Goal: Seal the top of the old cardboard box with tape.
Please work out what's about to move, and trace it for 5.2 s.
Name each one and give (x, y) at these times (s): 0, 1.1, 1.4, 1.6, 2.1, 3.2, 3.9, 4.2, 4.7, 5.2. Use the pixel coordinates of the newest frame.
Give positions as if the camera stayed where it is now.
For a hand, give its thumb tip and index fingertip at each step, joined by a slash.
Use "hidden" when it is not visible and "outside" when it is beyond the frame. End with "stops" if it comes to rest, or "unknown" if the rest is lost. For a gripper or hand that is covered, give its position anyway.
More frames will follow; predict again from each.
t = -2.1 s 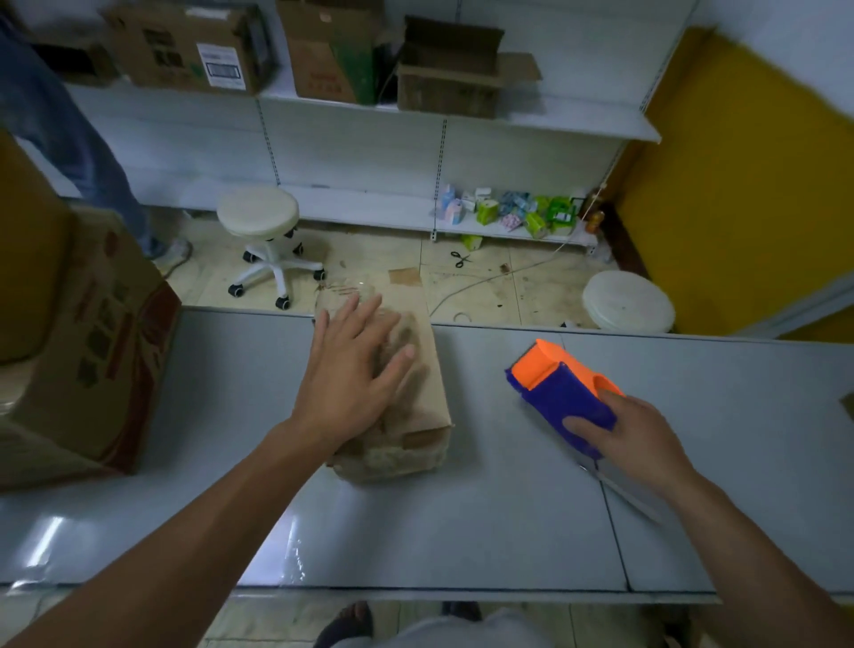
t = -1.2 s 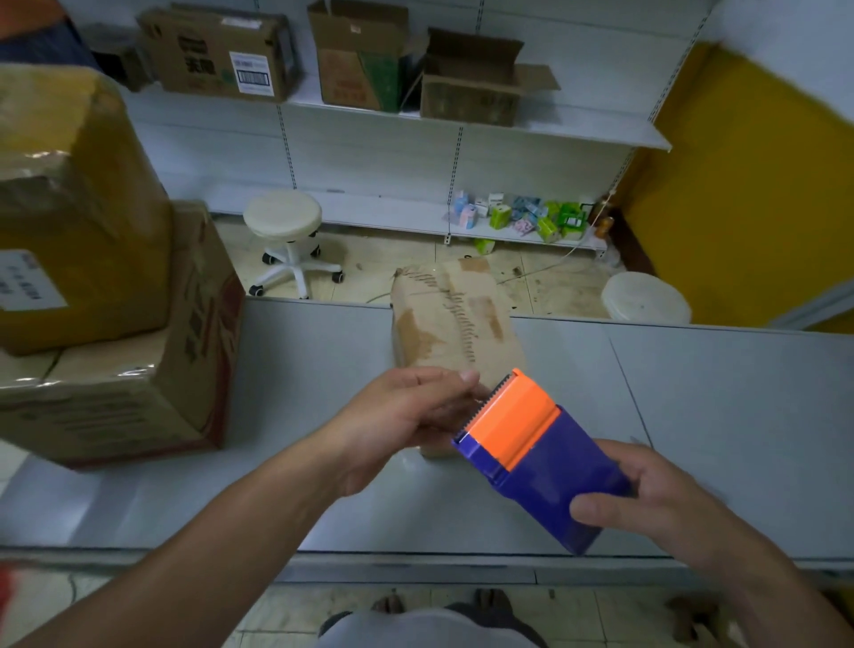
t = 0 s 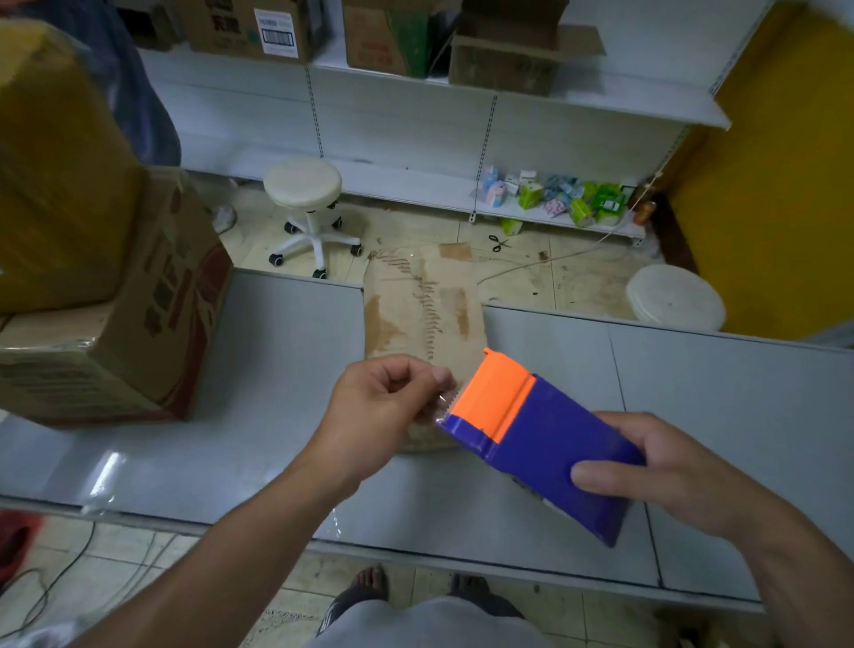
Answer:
blue and orange tape dispenser: (540, 445) (585, 393) (580, 395) (579, 394) (584, 396) (615, 433) (696, 358) (651, 399) (654, 401) (664, 408)
left hand: (442, 372)/(449, 392) (331, 390)/(342, 399) (349, 401)/(360, 408) (357, 400)/(368, 405) (319, 364)/(326, 348) (487, 395)/(488, 340) (477, 397)/(480, 339) (484, 395)/(486, 336) (487, 371)/(492, 326) (429, 338)/(442, 307)
right hand: (576, 478)/(547, 455) (596, 404)/(585, 398) (590, 406)/(575, 401) (592, 408)/(573, 401) (591, 404)/(570, 399) (621, 441)/(627, 438) (667, 367)/(716, 375) (659, 429)/(701, 428) (653, 413)/(651, 395) (445, 399)/(452, 344)

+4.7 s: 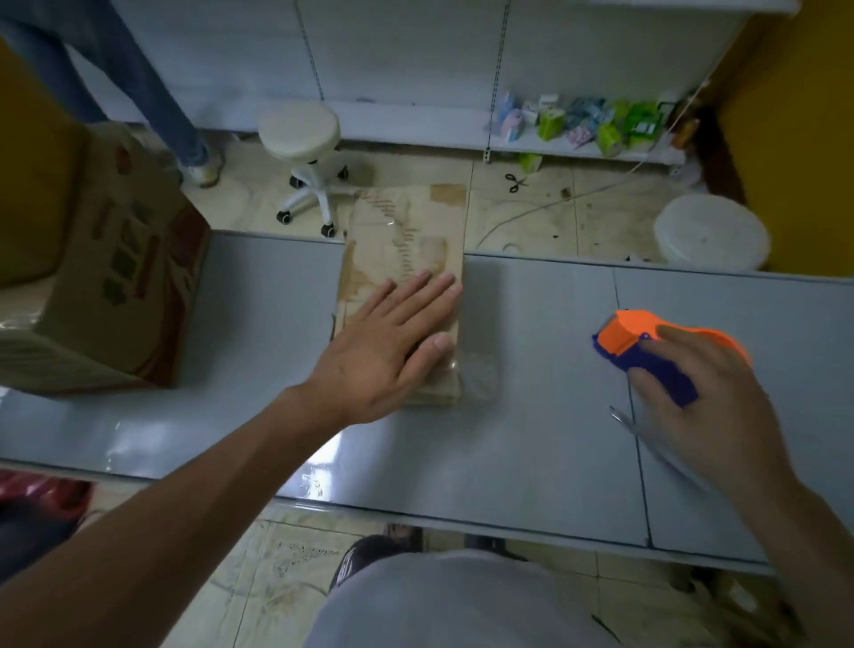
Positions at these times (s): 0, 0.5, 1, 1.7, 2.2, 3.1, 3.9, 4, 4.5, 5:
old worn cardboard box: (403, 287) (379, 302) (374, 299) (376, 303) (371, 310) (395, 313) (417, 276) (418, 275) (417, 314) (408, 312)
left hand: (444, 332)/(454, 280) (380, 297)/(397, 261) (379, 384)/(390, 311) (322, 328)/(314, 289) (344, 387)/(316, 291) (353, 319)/(341, 293) (374, 326)/(341, 264) (371, 319)/(331, 238) (349, 320)/(354, 248) (347, 271)/(323, 221)
right hand: (640, 371)/(643, 350) (391, 365)/(407, 303) (386, 375)/(396, 322) (430, 350)/(466, 318) (407, 374)/(447, 312) (422, 334)/(460, 294) (444, 323)/(458, 284) (444, 330)/(453, 289) (513, 298)/(565, 251) (469, 320)/(481, 359)

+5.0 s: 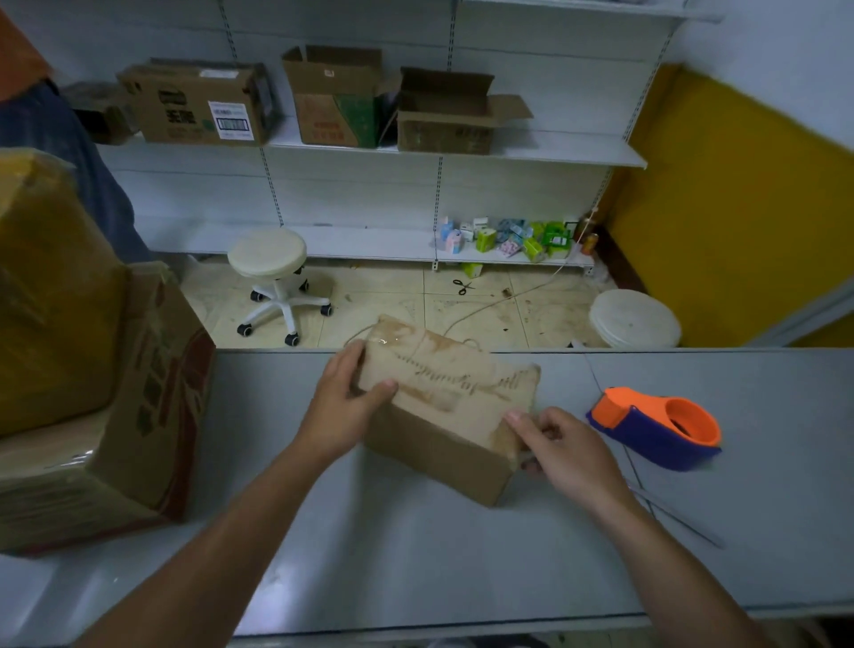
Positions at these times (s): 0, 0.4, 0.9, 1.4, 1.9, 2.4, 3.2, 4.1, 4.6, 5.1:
old worn cardboard box: (447, 408) (444, 402) (454, 387) stops
blue and orange tape dispenser: (657, 428) (657, 428) (640, 420) (639, 415) (630, 451) (553, 468) (541, 500) (582, 492) (616, 494) (628, 414)
left hand: (395, 377)/(364, 335) (416, 353)/(380, 319) (491, 395)/(476, 354) (490, 392)/(472, 355) (564, 378)/(537, 355) (554, 479)/(500, 409) (514, 412)/(512, 437) (501, 408)/(512, 422) (403, 362)/(413, 368) (366, 437)/(379, 445)
right hand: (510, 408)/(521, 442) (503, 418)/(510, 398) (657, 435)/(668, 426) (653, 434)/(678, 437) (695, 495)/(617, 464) (583, 486)/(520, 468) (559, 554)/(530, 527) (623, 519)/(586, 504) (656, 515)/(621, 503) (656, 432)/(630, 429)

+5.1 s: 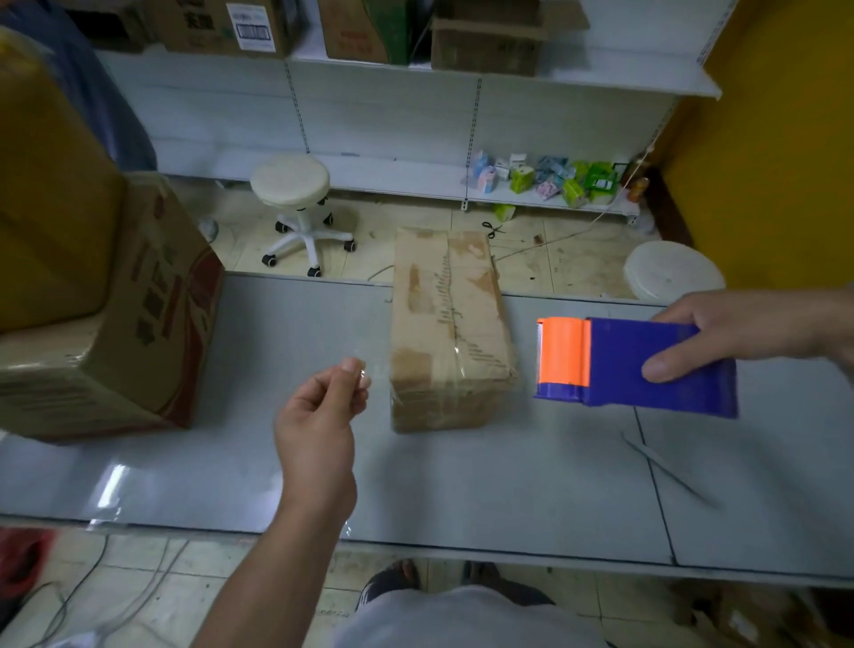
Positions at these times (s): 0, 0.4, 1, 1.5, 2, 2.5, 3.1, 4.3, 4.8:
blue and orange tape dispenser: (634, 365) (605, 359) (592, 372) (584, 372) (584, 374) (609, 419) (613, 405) (617, 393) (617, 393)
left hand: (349, 364)/(361, 373) (349, 373)/(362, 382) (381, 393)/(385, 408) (421, 375)/(391, 330) (517, 405)/(510, 310) (487, 404)/(497, 325) (507, 399)/(499, 333) (496, 404)/(508, 326) (392, 343)/(386, 311)
right hand: (657, 383)/(634, 381) (618, 368)/(604, 370) (596, 377)/(591, 379) (591, 379)/(585, 380) (597, 380)/(588, 384) (634, 422)/(615, 429) (597, 400)/(628, 407) (550, 367)/(564, 340) (488, 369)/(511, 339)

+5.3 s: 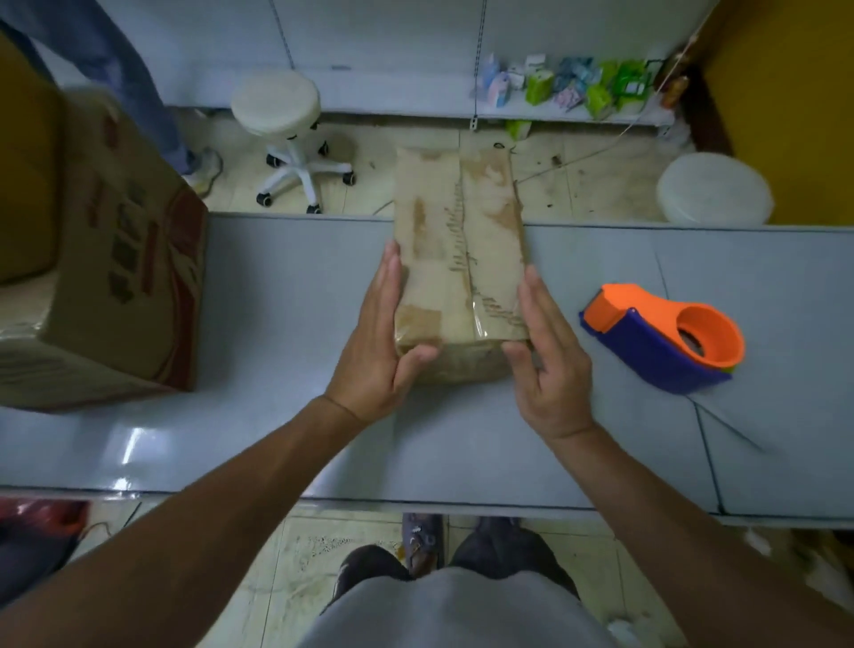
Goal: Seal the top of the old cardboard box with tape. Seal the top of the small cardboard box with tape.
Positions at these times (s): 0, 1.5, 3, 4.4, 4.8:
old worn cardboard box: (460, 265) (239, 254) hidden (216, 264) (216, 264)
small plain cardboard box: hidden hidden outside outside (599, 382)
left hand: (440, 330)/(396, 245) (214, 265)/(191, 229) outside outside/(778, 379) (589, 415)/(506, 347)
right hand: (508, 326)/(524, 281) (236, 261)/(261, 221) outside outside (668, 404)/(644, 394)

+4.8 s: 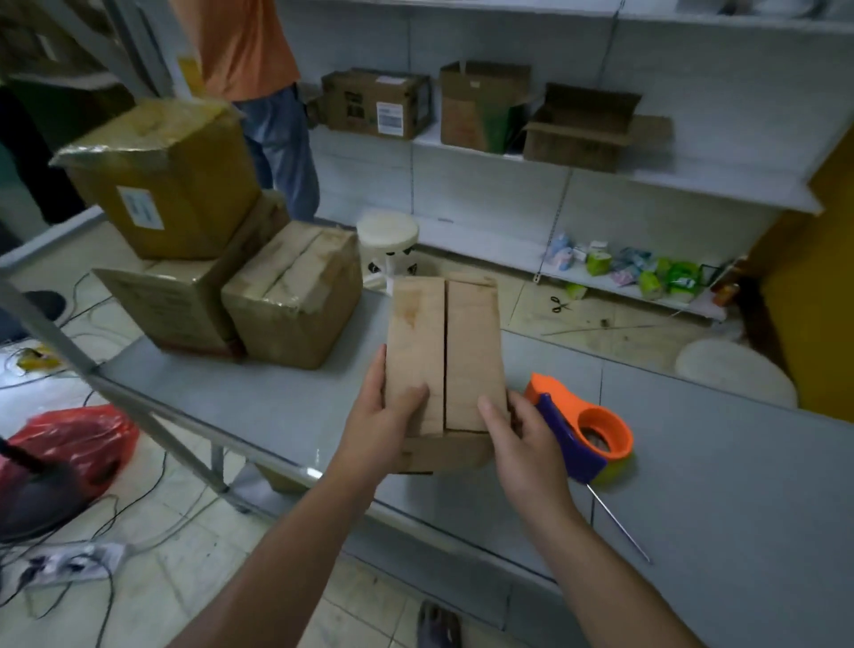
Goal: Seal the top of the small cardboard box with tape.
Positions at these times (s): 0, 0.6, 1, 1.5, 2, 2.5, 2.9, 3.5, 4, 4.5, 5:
blue and orange tape dispenser: (580, 428) (580, 428) (580, 428) (580, 428) (561, 427) (578, 425) (632, 391) (608, 370) (522, 348) (504, 368) (495, 371)
small plain cardboard box: (444, 371) (431, 300) (411, 284) (386, 283) (422, 307) (448, 323) (457, 322) (470, 325) (405, 260) stops
left hand: (426, 380)/(399, 336) (419, 326)/(406, 304) (433, 320)/(422, 257) (430, 309)/(430, 261) (435, 314)/(405, 278) (426, 299)/(413, 281) (435, 308)/(428, 282) (452, 322)/(437, 294) (474, 270)/(461, 308) (458, 282)/(443, 319) (465, 318)/(472, 328)
right hand: (483, 398)/(475, 393) (456, 343)/(456, 341) (458, 352)/(455, 344) (457, 340)/(449, 328) (542, 408)/(571, 412) (560, 421)/(590, 427) (629, 366)/(614, 365) (621, 355)/(571, 337) (530, 307)/(504, 336) (496, 325)/(460, 342) (483, 327)/(460, 343)

